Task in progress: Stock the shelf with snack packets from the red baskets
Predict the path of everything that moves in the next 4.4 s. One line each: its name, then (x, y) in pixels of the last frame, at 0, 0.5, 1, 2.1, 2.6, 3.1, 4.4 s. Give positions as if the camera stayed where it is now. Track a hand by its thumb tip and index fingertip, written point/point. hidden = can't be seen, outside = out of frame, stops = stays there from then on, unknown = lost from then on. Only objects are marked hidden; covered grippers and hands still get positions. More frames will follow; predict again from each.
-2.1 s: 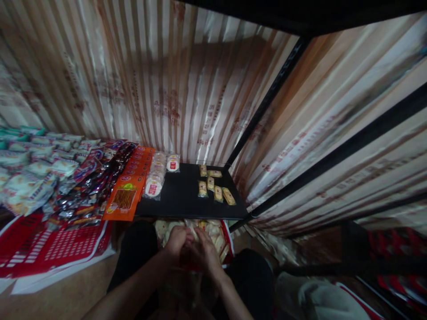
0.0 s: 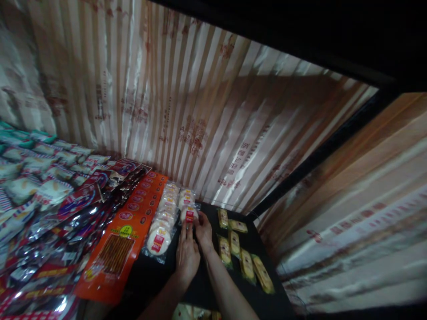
round white rice cracker packet with red label: hidden hidden hidden hidden outside outside (196, 264)
left hand: (191, 244)/(193, 224) (189, 239)/(191, 221) (188, 239)/(188, 220) outside outside unknown
right hand: (196, 217)/(196, 212) (193, 214)/(194, 210) (194, 216)/(197, 212) outside outside outside (203, 268)/(202, 265)

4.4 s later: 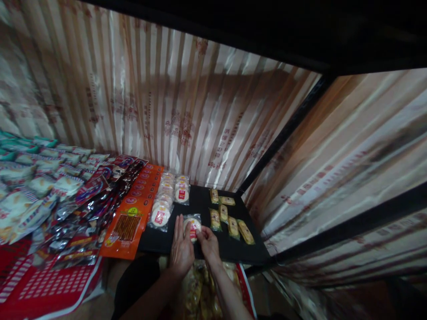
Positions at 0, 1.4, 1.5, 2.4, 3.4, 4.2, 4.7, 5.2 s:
round white rice cracker packet with red label: (192, 228) (183, 200) stops
round white rice cracker packet with red label: hidden hidden hidden hidden (214, 301) (211, 292) (210, 272) (192, 230)
left hand: (187, 239)/(190, 222) (184, 218)/(185, 206) (184, 218)/(185, 207) (217, 311)/(224, 299) (211, 307)/(210, 283) (203, 288)/(210, 275) (199, 260)/(198, 243) (184, 222)/(182, 210)
right hand: (197, 229)/(197, 229) (188, 202)/(190, 202) (189, 201)/(191, 201) (233, 295)/(240, 287) (235, 303)/(234, 284) (216, 276)/(218, 256) (211, 260)/(209, 254) (196, 231)/(199, 230)

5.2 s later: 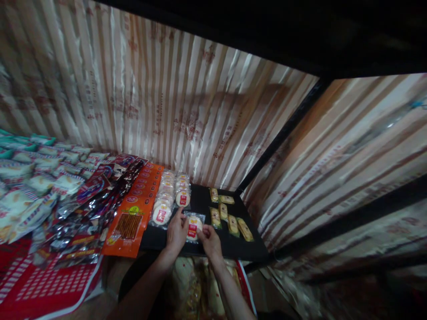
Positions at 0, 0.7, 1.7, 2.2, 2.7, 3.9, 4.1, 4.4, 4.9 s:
round white rice cracker packet with red label: (193, 228) (184, 207) (182, 205) (182, 205) (182, 205) (182, 205) (182, 205) (182, 205) hidden
round white rice cracker packet with red label: hidden hidden hidden (215, 293) (214, 291) (219, 285) (216, 271) (204, 251) (191, 218)
left hand: (186, 220)/(184, 208) (183, 223)/(187, 210) (184, 226)/(188, 217) (203, 289)/(209, 285) (213, 299)/(215, 279) (215, 289)/(206, 266) (212, 278)/(204, 266) (195, 257)/(192, 255) (183, 230)/(183, 216)
right hand: (198, 229)/(200, 228) (189, 207)/(189, 206) (200, 220)/(200, 215) (221, 283)/(222, 275) (212, 292)/(216, 280) (228, 285)/(219, 282) (221, 280)/(219, 270) (212, 253)/(209, 247) unknown

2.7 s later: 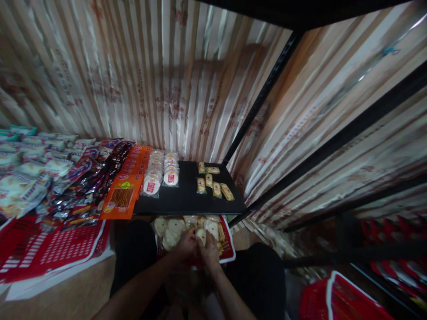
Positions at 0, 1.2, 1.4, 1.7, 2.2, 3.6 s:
round white rice cracker packet with red label: (201, 236) (201, 228) (198, 219) (188, 207) (177, 185) (173, 183)
left hand: (199, 241)/(201, 229) (198, 232)/(192, 219) (194, 224)/(189, 218) (181, 212)/(179, 212) (171, 195)/(170, 184) (205, 233)/(212, 228)
right hand: (199, 237)/(204, 230) (207, 227)/(202, 228) (201, 224)/(202, 220) (194, 207)/(193, 205) unknown

